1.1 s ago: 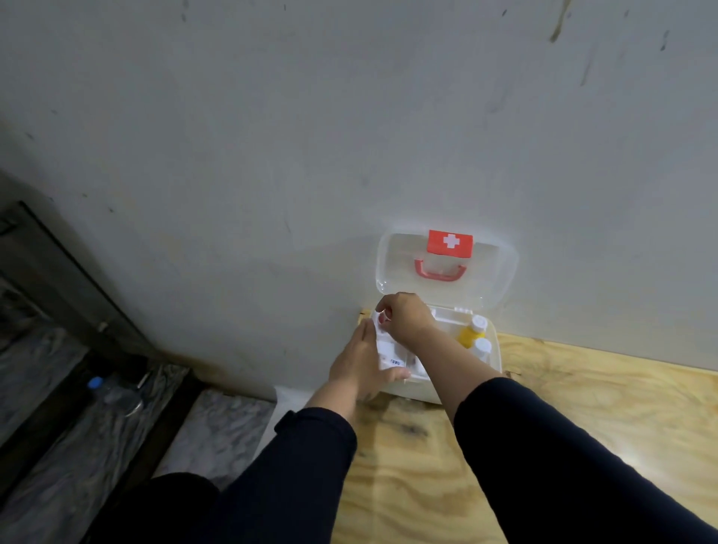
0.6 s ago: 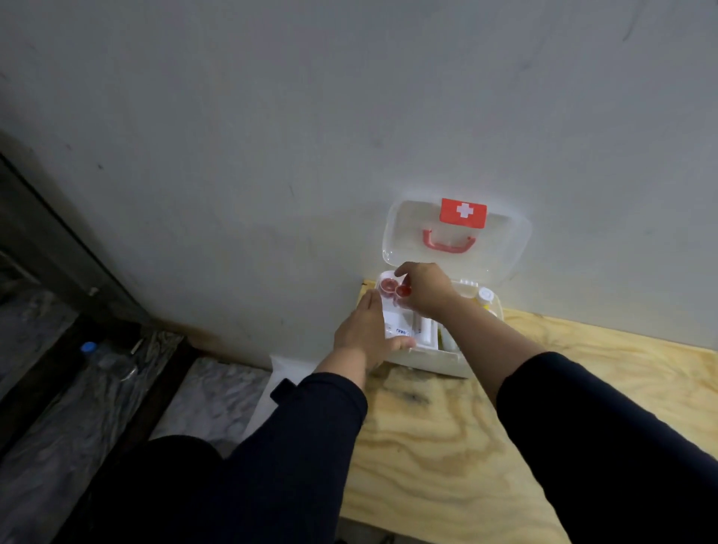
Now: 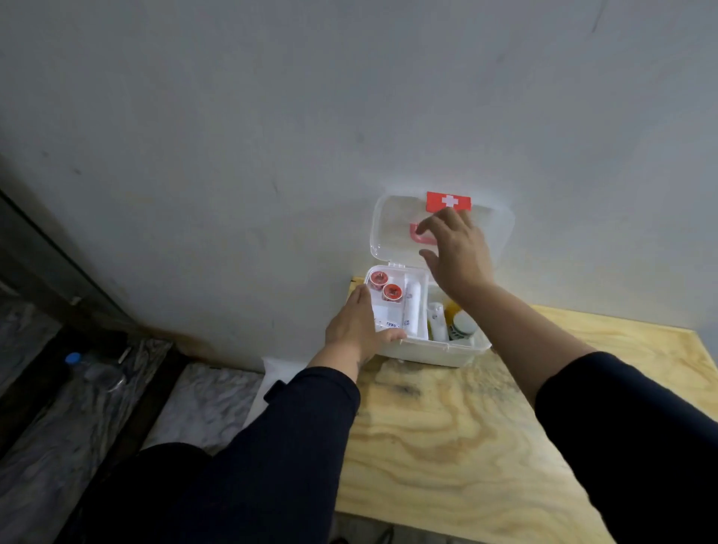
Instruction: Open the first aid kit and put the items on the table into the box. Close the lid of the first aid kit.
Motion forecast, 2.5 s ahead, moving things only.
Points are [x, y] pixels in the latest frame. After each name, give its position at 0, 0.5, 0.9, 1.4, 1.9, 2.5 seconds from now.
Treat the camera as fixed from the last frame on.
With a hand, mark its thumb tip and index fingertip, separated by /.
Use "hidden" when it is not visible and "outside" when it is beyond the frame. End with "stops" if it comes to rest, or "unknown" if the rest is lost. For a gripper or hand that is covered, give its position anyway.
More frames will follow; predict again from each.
clear first aid kit lid with red handle and latch: [440, 230] [437, 235] [438, 285] [432, 309] [431, 308] [430, 289]
left hand: [406, 332]/[369, 287] [408, 326]/[374, 285] [410, 268]/[390, 238] [423, 324]/[411, 279] [424, 335]/[415, 279] [419, 313]/[414, 261]
right hand: [424, 252]/[422, 231] [461, 212]/[459, 197] [457, 318]/[452, 293] [449, 336]/[454, 306] [439, 343]/[461, 296] [435, 322]/[458, 277]

